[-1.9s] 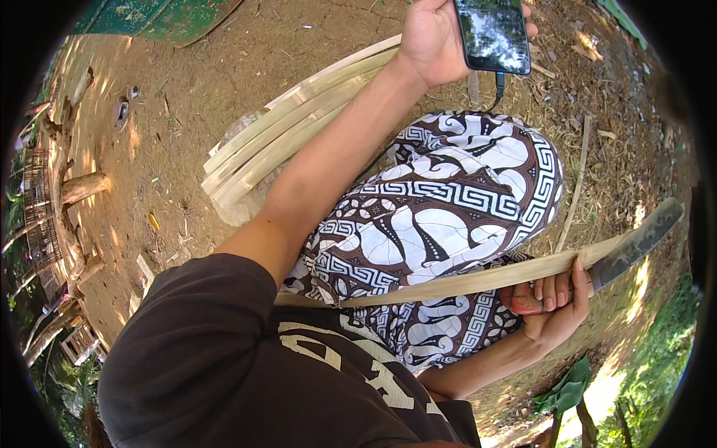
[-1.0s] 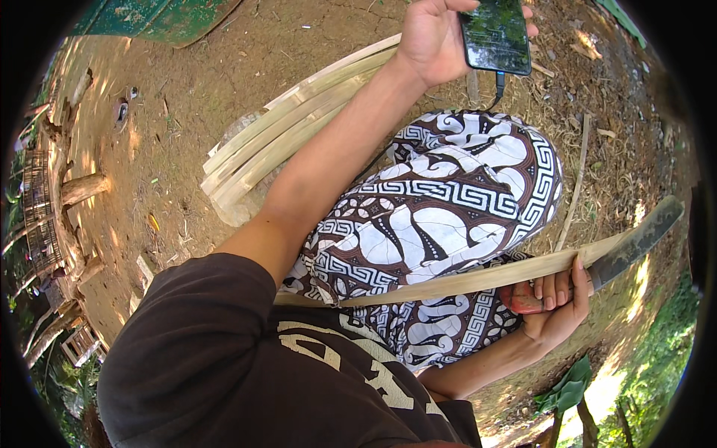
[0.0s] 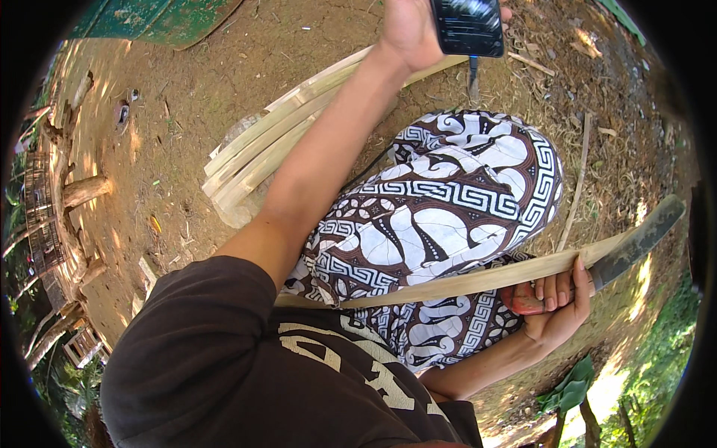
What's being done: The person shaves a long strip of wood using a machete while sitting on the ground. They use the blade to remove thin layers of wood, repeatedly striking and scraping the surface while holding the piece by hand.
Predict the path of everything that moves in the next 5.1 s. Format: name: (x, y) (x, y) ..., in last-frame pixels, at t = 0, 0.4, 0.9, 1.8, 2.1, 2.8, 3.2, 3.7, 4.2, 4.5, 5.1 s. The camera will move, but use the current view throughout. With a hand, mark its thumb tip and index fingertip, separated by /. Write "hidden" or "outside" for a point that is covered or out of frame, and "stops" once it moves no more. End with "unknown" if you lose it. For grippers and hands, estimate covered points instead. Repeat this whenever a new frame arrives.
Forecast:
black smartphone: (467, 13) (400, 101) (372, 166) hidden hidden hidden hidden hidden hidden hidden hidden
machete with red handle: (613, 263) (611, 267) (614, 260) (607, 277) (608, 272) (608, 266) (634, 268) (559, 155) (546, 157) (588, 159) (540, 165)
long pale wood strip: (462, 284) (466, 289) (544, 277) (483, 289) (492, 278) (534, 261) (568, 226) (585, 181) (588, 195) (581, 180) (585, 179)
left hand: outside (410, 101)/(407, 99) (365, 170)/(372, 163) (339, 199)/(339, 190) (337, 193)/(335, 184) (507, 86)/(505, 64) (552, 261)/(533, 252) (567, 171)/(549, 202) (570, 198)/(561, 215) (575, 183)/(557, 190) (568, 183)/(547, 193)
right hand: (582, 260)/(576, 288) (583, 264)/(576, 294) (586, 264)/(578, 276) (580, 269)/(577, 288) (575, 263)/(572, 278) (566, 252)/(559, 270) (600, 258)/(582, 281) (563, 233)/(571, 232) (559, 233)/(567, 231) (578, 232)/(582, 235) (568, 222)/(572, 224)

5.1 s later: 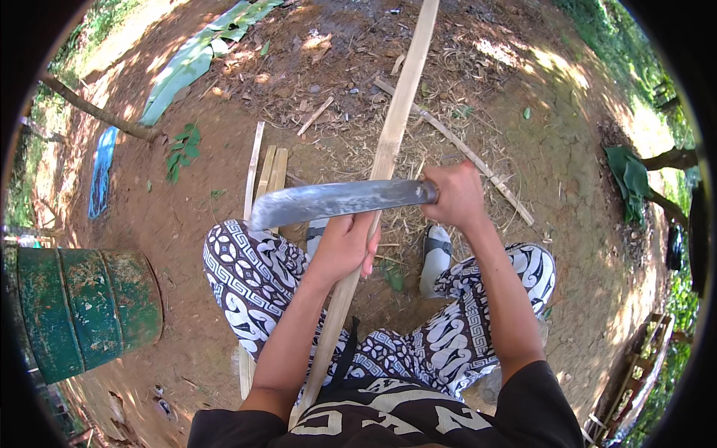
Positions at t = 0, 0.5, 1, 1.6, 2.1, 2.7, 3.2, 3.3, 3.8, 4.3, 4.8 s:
machete with red handle: (370, 196) (425, 122) (408, 136) (392, 184) (469, 124) (430, 140) (470, 138) (445, 151) (515, 158) (330, 216) (318, 240)
long pale wood strip: (381, 174) (382, 204) (371, 205) (384, 212) (391, 218) (384, 216) (389, 226) (386, 224) (377, 218) (355, 202) (354, 204)
left hand: (374, 198)/(378, 219) (376, 217)/(380, 233) (359, 236)/(366, 250) (371, 244)/(371, 261) (377, 247)/(368, 264) (372, 247)/(365, 263) (373, 257)/(364, 273) (369, 259)/(360, 274) (363, 243)/(365, 260) (342, 199)/(353, 207) (343, 190)/(350, 209)
right hand: (430, 186)/(434, 183) (459, 160)/(461, 161) (444, 172)/(447, 172) (444, 197)/(450, 196) (482, 167)/(484, 168) (461, 182)/(464, 181) (478, 178)/(483, 180) (472, 182)/(479, 185) (495, 179)/(496, 185) (388, 235)/(393, 230) (382, 241)/(386, 231)

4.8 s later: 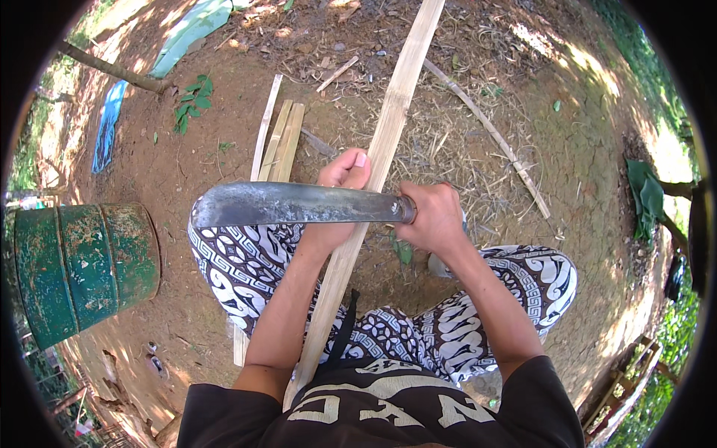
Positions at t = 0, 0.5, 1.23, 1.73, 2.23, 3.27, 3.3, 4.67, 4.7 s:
machete with red handle: (330, 206) (501, 89) (330, 236) (490, 84) (336, 204) (426, 132) (427, 129) (380, 169) (371, 179)
long pale wood strip: (378, 171) (373, 173) (372, 180) (383, 179) (382, 177) (378, 206) (380, 206) (396, 161) (395, 163)
left hand: (367, 153)/(372, 176) (361, 163)/(375, 180) (368, 152)/(382, 173) (370, 168)/(385, 188) (374, 159)/(378, 180) (389, 144)/(393, 151) (390, 144)/(393, 152) (403, 214)/(399, 214) (402, 213)/(398, 212)
right hand: (401, 215)/(407, 204) (490, 131)/(493, 143) (396, 224)/(404, 212) (488, 135)/(493, 143) (404, 212)/(411, 205) (393, 173)/(400, 171) (394, 174)/(400, 170) (439, 196)/(447, 195) (434, 202)/(441, 198)

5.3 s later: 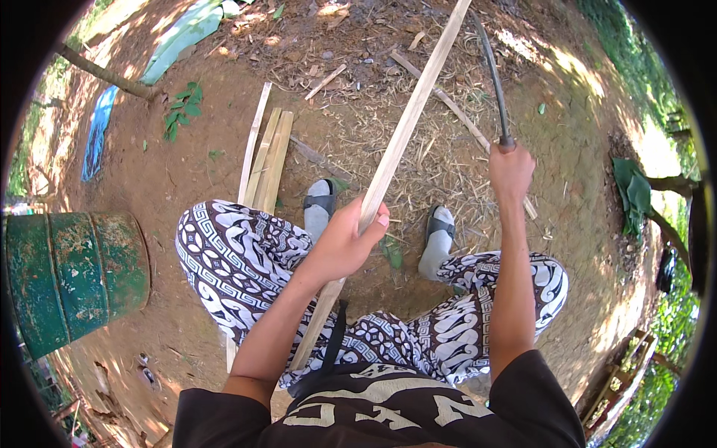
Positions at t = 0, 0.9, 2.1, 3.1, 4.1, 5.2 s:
machete with red handle: (500, 101) (403, 136) (507, 108) (439, 111) (362, 173) (349, 195)
long pale wood strip: (389, 164) (381, 177) (375, 164) (388, 169) (391, 167) (401, 172)
left hand: (387, 218)/(387, 215) (374, 212)/(379, 195) (374, 195)/(372, 195) (379, 212)/(385, 209) (369, 195)/(387, 217) (392, 253)/(392, 234)
right hand: (498, 144)/(500, 149) (445, 173)/(451, 172) (501, 145)/(503, 153) (465, 154)/(470, 152) (419, 196)/(423, 191) (415, 211)/(420, 202)

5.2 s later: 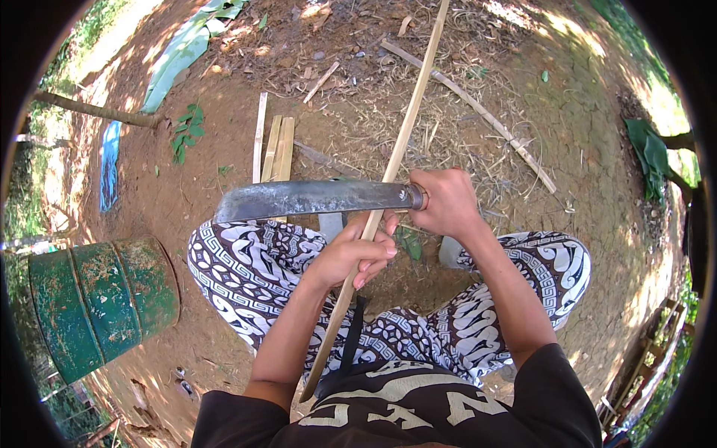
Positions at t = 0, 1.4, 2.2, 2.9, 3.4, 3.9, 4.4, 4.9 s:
machete with red handle: (347, 195) (357, 189) (363, 165) (352, 188) (364, 186) (536, 89) (342, 185) (345, 197)
long pale wood strip: (393, 166) (404, 158) (381, 147) (397, 161) (403, 160) (390, 168) stops
left hand: (393, 251)/(392, 231) (408, 228)/(401, 209) (383, 205)/(384, 199) (396, 217)/(396, 201) (401, 215)/(398, 188) (387, 219)/(387, 211) (391, 214)/(389, 206) (390, 215)/(395, 201)
right hand: (417, 202)/(421, 193) (425, 197)/(432, 191) (429, 178)/(430, 174) (417, 198)/(422, 191) (425, 188)/(431, 180) (521, 122)/(524, 129) (411, 202)/(415, 192) (409, 202)/(414, 192)

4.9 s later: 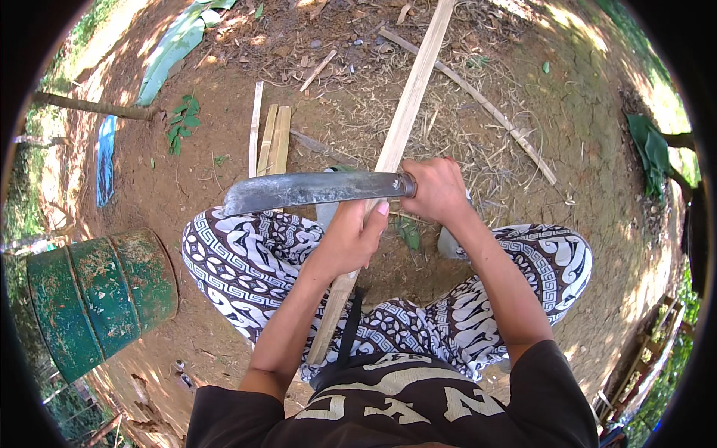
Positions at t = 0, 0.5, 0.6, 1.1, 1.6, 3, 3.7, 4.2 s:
machete with red handle: (342, 186) (531, 69) (497, 72) (376, 88) (435, 81) (362, 133) (336, 180) (408, 91)
long pale wood strip: (391, 153) (390, 151) (386, 145) (395, 147) (411, 169) (367, 159) (371, 161) (366, 166)
left hand: (388, 205)/(393, 190) (389, 198)/(387, 199) (385, 190)/(387, 192) (378, 185)/(389, 189) (411, 208)/(414, 199) (365, 194)/(358, 200) (368, 198)/(364, 194) (371, 192)/(365, 199)
right hand: (407, 192)/(412, 181) (505, 114)/(504, 124) (479, 116)/(481, 130) (383, 151)/(402, 163) (405, 146)/(418, 157) (431, 155)/(436, 154) (400, 193)/(408, 189) (453, 131)/(458, 133)

